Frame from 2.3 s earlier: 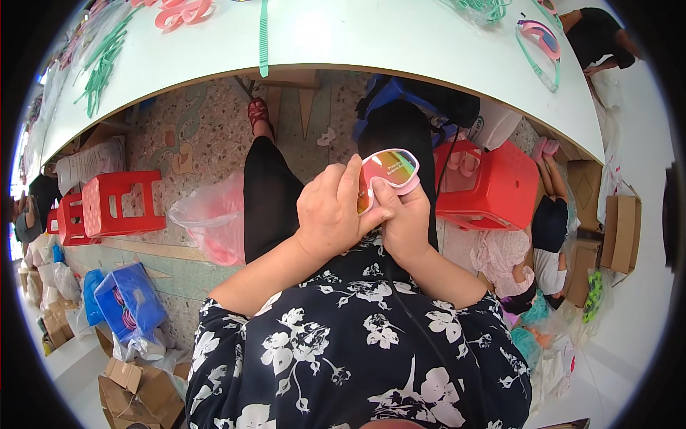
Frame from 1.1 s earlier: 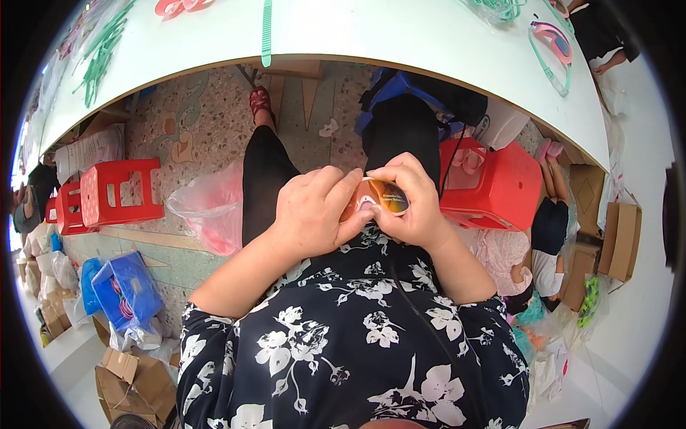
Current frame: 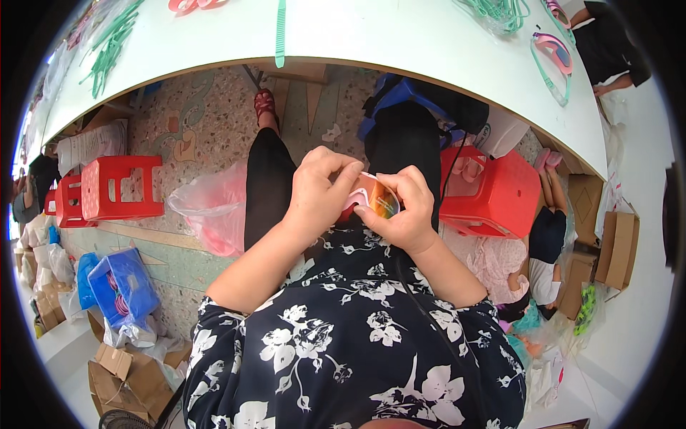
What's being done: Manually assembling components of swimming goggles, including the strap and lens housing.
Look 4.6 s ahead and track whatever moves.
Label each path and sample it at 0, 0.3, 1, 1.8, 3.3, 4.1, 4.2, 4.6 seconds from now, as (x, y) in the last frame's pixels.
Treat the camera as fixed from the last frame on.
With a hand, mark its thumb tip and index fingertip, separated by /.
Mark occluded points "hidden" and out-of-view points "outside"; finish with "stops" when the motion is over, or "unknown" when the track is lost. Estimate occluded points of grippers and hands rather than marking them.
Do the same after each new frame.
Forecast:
pink goggle body with mirrored lens: (366, 194) (379, 164) (348, 171) (347, 172) (315, 174) stops
purple goggle frame with green strap: hidden hidden hidden hidden hidden outside outside (499, 101)
left hand: (353, 166)/(352, 162) (295, 152)/(305, 145) (356, 172)/(357, 164) (365, 184)/(365, 160) (318, 172)/(328, 169) (314, 175)/(323, 173) (316, 174)/(326, 171) (324, 183)/(334, 166)
right hand: (360, 206)/(379, 179) (380, 185)/(399, 171) (360, 188)/(379, 166) (345, 180)/(350, 155) outside outside outside (524, 132)/(528, 119)

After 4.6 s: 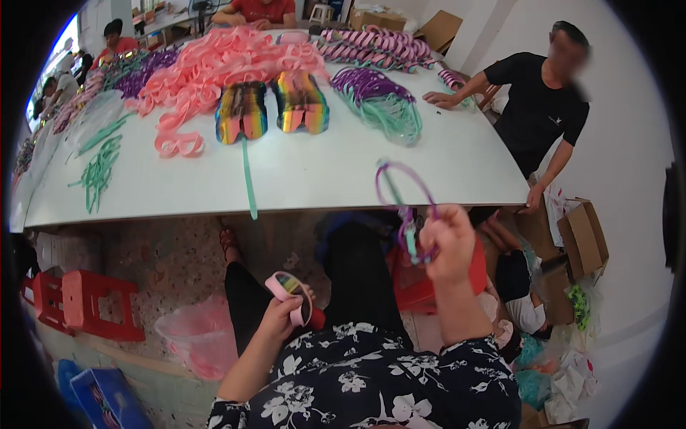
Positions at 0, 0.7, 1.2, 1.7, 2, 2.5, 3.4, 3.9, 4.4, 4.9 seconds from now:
pink goggle body with mirrored lens: (292, 296) (330, 294) (327, 294) (310, 276) (318, 275) (371, 285) (368, 299) (368, 297) (362, 299) (359, 301)
purple goggle frame with green strap: (408, 209) (336, 289) (335, 293) (318, 275) (320, 272) (375, 288) (371, 297) (370, 295) (363, 297) (361, 299)
left hand: (300, 300)/(304, 287) (343, 302)/(347, 291) (344, 305)/(340, 288) (324, 280)/(320, 263) (330, 288)/(327, 276) (376, 286)/(363, 263) (371, 296)/(369, 275) (368, 294)/(364, 270) (355, 285)/(353, 281) (351, 288)/(349, 285)
right hand: (430, 223)/(431, 212) (354, 290)/(349, 279) (353, 288)/(347, 277) (337, 297)/(330, 291) (352, 276)/(352, 272) (373, 274)/(367, 268) (385, 290)/(380, 278) (375, 288)/(370, 281) (363, 287)/(361, 279) (370, 293)/(365, 283)

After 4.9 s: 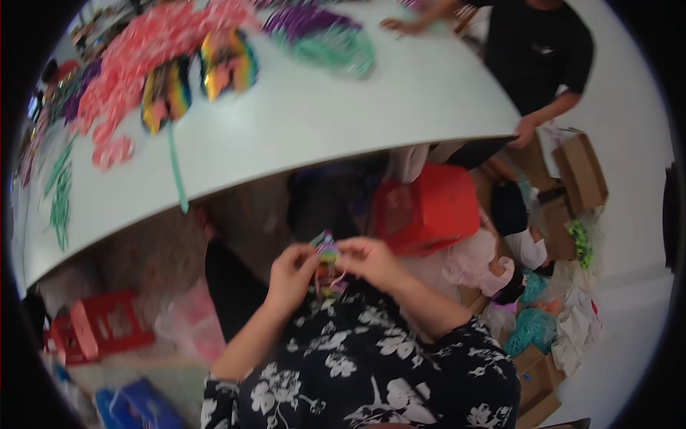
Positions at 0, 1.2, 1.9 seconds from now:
pink goggle body with mirrored lens: (328, 270) (336, 266) (327, 245)
purple goggle frame with green strap: (330, 267) (336, 262) (327, 242)
left hand: (316, 257)/(315, 253) (330, 273)/(317, 271) (306, 252)/(294, 243)
right hand: (338, 260)/(332, 248) (340, 266)/(348, 248) (347, 253)/(332, 228)

